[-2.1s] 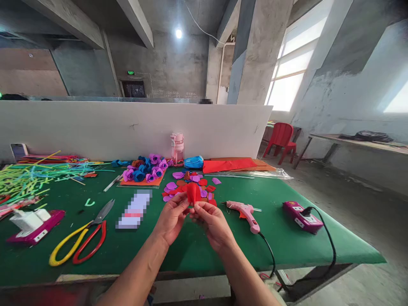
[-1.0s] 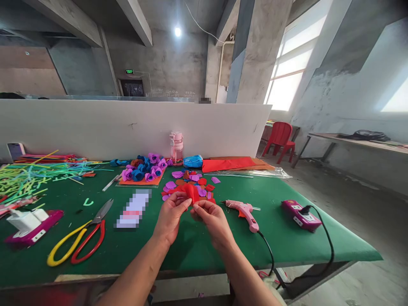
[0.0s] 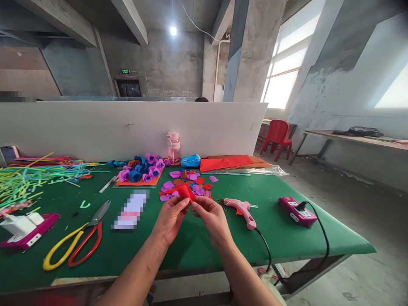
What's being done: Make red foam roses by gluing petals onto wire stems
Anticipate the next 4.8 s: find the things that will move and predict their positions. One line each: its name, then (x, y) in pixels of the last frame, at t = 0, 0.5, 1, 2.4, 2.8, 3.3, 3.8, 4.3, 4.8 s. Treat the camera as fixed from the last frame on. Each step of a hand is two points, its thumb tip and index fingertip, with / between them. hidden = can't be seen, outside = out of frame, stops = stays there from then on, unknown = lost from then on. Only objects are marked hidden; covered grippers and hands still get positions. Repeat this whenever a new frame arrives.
red foam rose on wire stem: (186, 193) (185, 193) (182, 192) (187, 190) (191, 195) (200, 202) (202, 204) (184, 190) (180, 189)
left hand: (189, 199)/(189, 195) (190, 199)/(189, 195) (189, 199)/(188, 196) (191, 200)/(190, 193) (191, 204)/(194, 201) (194, 207)/(199, 204) (196, 208)/(201, 204) (192, 202)/(192, 203) (187, 199)/(188, 199)
right hand: (193, 203)/(191, 199) (192, 203)/(192, 199) (193, 205)/(189, 199) (193, 204)/(190, 203) (191, 206)/(188, 205) (191, 208)/(191, 201) (194, 208)/(193, 206) (204, 196)/(198, 196) (186, 214)/(185, 221)

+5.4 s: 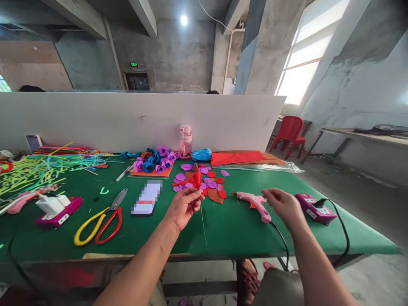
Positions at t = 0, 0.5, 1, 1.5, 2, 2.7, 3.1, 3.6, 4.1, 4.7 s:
pink hot glue gun: (254, 202) (253, 201) (244, 180) (236, 177) (223, 183) (219, 186) stops
right hand: (262, 189)/(260, 192) (256, 209)/(262, 213) (245, 189)/(247, 187) (235, 185)/(235, 190) (225, 195)/(223, 193) (223, 198)/(219, 196) (223, 197)/(219, 193) (226, 196)/(223, 197) (224, 197)/(225, 202) (225, 196)/(227, 203)

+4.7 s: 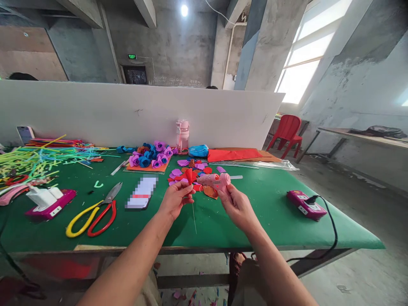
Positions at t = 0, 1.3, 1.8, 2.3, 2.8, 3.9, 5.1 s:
pink hot glue gun: (215, 181) (215, 182) (215, 182) (214, 182) (215, 182) (248, 193) (247, 192)
left hand: (195, 186)/(191, 188) (194, 186)/(192, 187) (195, 186)/(193, 187) (196, 187)/(193, 187) (196, 186)/(193, 187) (184, 186)/(184, 182) (189, 180)/(188, 183)
right hand: (219, 192)/(221, 198) (218, 191)/(218, 196) (218, 192)/(216, 195) (218, 192)/(217, 196) (218, 192)/(219, 198) (247, 196)/(250, 205) (201, 185)/(199, 181)

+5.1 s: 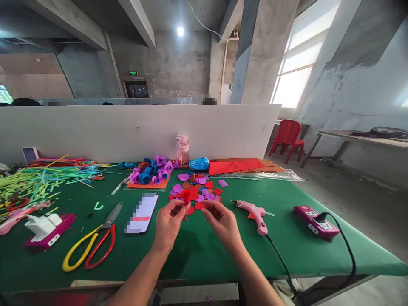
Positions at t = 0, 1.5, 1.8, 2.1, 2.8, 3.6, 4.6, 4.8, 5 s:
red foam rose on wire stem: (187, 196) (171, 183) (171, 182) (172, 182) (171, 183) (172, 185) (194, 194) (189, 191) (188, 190)
red foam petal: hidden hidden hidden hidden hidden (191, 184) (202, 207) stops
left hand: (191, 205)/(189, 207) (170, 196)/(171, 197) (170, 195)/(171, 198) (170, 196)/(171, 198) (170, 196)/(171, 198) (171, 196)/(172, 199) (199, 203)/(196, 208) (198, 205)/(191, 208) (197, 203)/(189, 206)
right hand: (203, 210)/(201, 204) (207, 179)/(206, 179) (197, 188)/(195, 189) (193, 191)/(193, 189) (196, 191)/(196, 193) (193, 183)/(196, 185) (206, 203)/(206, 206) (210, 201)/(210, 206) (209, 202)/(209, 206)

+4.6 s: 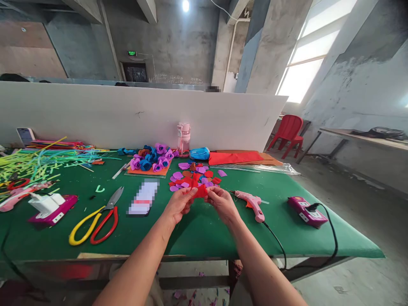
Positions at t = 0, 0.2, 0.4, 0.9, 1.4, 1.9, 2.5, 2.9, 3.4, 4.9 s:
red foam rose on wire stem: (194, 180) (190, 177) (188, 176) (178, 173) (188, 175) (213, 212) (216, 215) (216, 215) hidden hidden
red and yellow handled scissors: (101, 216) (101, 216) (101, 216) (101, 216) (101, 216) (101, 216) (101, 216) (101, 216) (107, 213) (194, 263)
red foam petal: (201, 192) (202, 190) (201, 190) (204, 191) (198, 195) (236, 184) (181, 232) (176, 231) (201, 210) (216, 205)
left hand: (199, 189)/(196, 193) (198, 190)/(191, 193) (197, 189)/(189, 192) (189, 186)/(182, 187) (195, 191)/(190, 190) (201, 211)/(203, 211) (173, 227)/(177, 230) (173, 227)/(170, 239) (105, 221)/(101, 214) (202, 271)/(216, 249)
right hand: (206, 189)/(205, 192) (210, 188)/(210, 192) (209, 188)/(209, 192) (210, 189)/(210, 193) (200, 193)/(196, 194) (236, 182)/(235, 180) (179, 230)/(179, 230) (181, 220)/(174, 229) (201, 207)/(201, 213) (218, 197)/(218, 206)

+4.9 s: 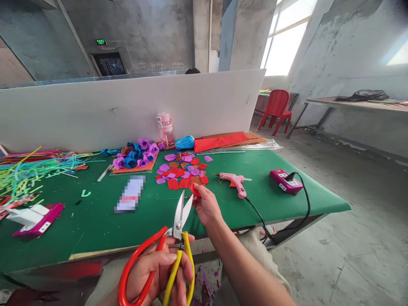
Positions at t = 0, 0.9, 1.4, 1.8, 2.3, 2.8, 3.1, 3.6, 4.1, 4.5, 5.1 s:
red and yellow handled scissors: (169, 247) (170, 246) (169, 244) (167, 241) (168, 240) (167, 240) (167, 242) (167, 242) (106, 212) (91, 220) (85, 224)
red foam petal: (194, 191) (194, 191) (193, 191) (186, 187) (186, 188) (185, 190) (186, 192) (185, 192) (192, 190) (193, 185) (195, 186)
left hand: (177, 252)/(193, 231) (177, 252)/(188, 226) (177, 251)/(191, 226) (175, 244)/(190, 221) (178, 243)/(189, 216) (175, 238)/(189, 221) (174, 239)/(188, 222) (175, 239)/(188, 227) (111, 215)/(101, 208) (95, 218)/(87, 222) (138, 191)/(139, 189)
right hand: (195, 184)/(197, 191) (194, 184)/(197, 193) (194, 185)/(197, 193) (190, 186)/(190, 192) (188, 189)/(188, 195) (186, 191)/(184, 195) (187, 192)/(184, 195) (186, 193)/(183, 196) (191, 189)/(191, 191) (193, 186)/(196, 185) (196, 187)/(197, 187)

